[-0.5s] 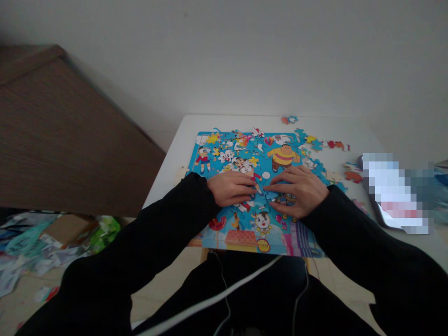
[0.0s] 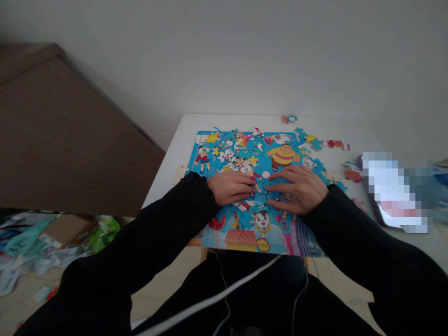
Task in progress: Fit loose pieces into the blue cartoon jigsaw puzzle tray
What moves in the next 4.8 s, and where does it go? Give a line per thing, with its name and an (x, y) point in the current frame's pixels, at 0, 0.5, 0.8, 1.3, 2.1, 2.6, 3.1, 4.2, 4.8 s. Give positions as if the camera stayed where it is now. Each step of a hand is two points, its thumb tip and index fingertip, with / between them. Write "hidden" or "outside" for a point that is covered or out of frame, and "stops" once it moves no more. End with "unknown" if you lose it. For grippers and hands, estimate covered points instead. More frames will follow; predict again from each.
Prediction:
red and white jigsaw piece: hidden hidden hidden hidden hidden hidden hidden (234, 169) (241, 178)
left hand: (250, 195)/(256, 193) (250, 192)/(256, 191) (248, 190)/(255, 190) (254, 197)/(254, 193) (253, 192)/(254, 189) (251, 187)/(251, 181) (242, 178)/(242, 160) (244, 175)/(242, 158) (248, 185)/(252, 172)
right hand: (268, 201)/(266, 190) (266, 206)/(261, 196) (264, 209)/(261, 194) (264, 201)/(261, 194) (265, 198)/(260, 195) (262, 200)/(260, 197) (263, 201)/(259, 196) (263, 199)/(256, 189) (262, 203)/(258, 200)

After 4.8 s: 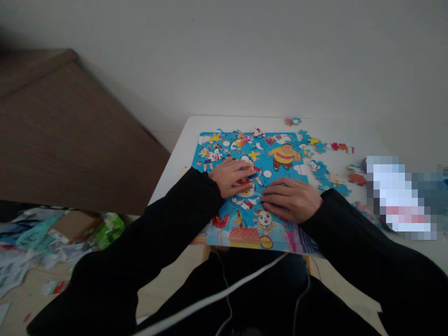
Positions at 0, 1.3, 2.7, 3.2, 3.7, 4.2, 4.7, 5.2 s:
left hand: (251, 186)/(255, 173) (242, 188)/(246, 183) (252, 198)/(253, 184) (253, 197)/(253, 184) (250, 194)/(252, 185) (245, 192)/(253, 184) (248, 195)/(253, 182) (252, 200)/(259, 183)
right hand: (265, 204)/(261, 201) (267, 200)/(261, 196) (282, 181)/(276, 182) (281, 186)/(274, 176) (281, 197)/(268, 181) (281, 188)/(273, 182) (286, 177)/(279, 171) (280, 181)/(274, 173)

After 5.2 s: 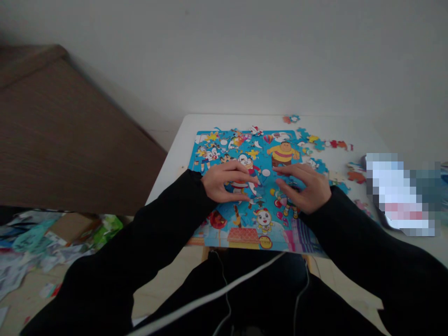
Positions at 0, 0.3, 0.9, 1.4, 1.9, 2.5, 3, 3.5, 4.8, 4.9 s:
blue and yellow jigsaw piece: (202, 151) (202, 151) (201, 152) (200, 154) (218, 160) (236, 171) (245, 154) (246, 155) (242, 152) (242, 151)
left hand: (251, 200)/(257, 183) (260, 211)/(268, 201) (209, 156)/(205, 148) (205, 160)/(205, 148) (223, 167)/(224, 158) (236, 182)/(238, 169) (242, 158)/(243, 153) (243, 159)/(246, 154) (243, 156)/(244, 150) (243, 156)/(244, 148)
right hand: (279, 180)/(273, 172) (270, 197)/(258, 187) (281, 175)/(275, 168) (281, 177)/(274, 170) (277, 180)/(271, 173) (261, 205)/(249, 190) stops

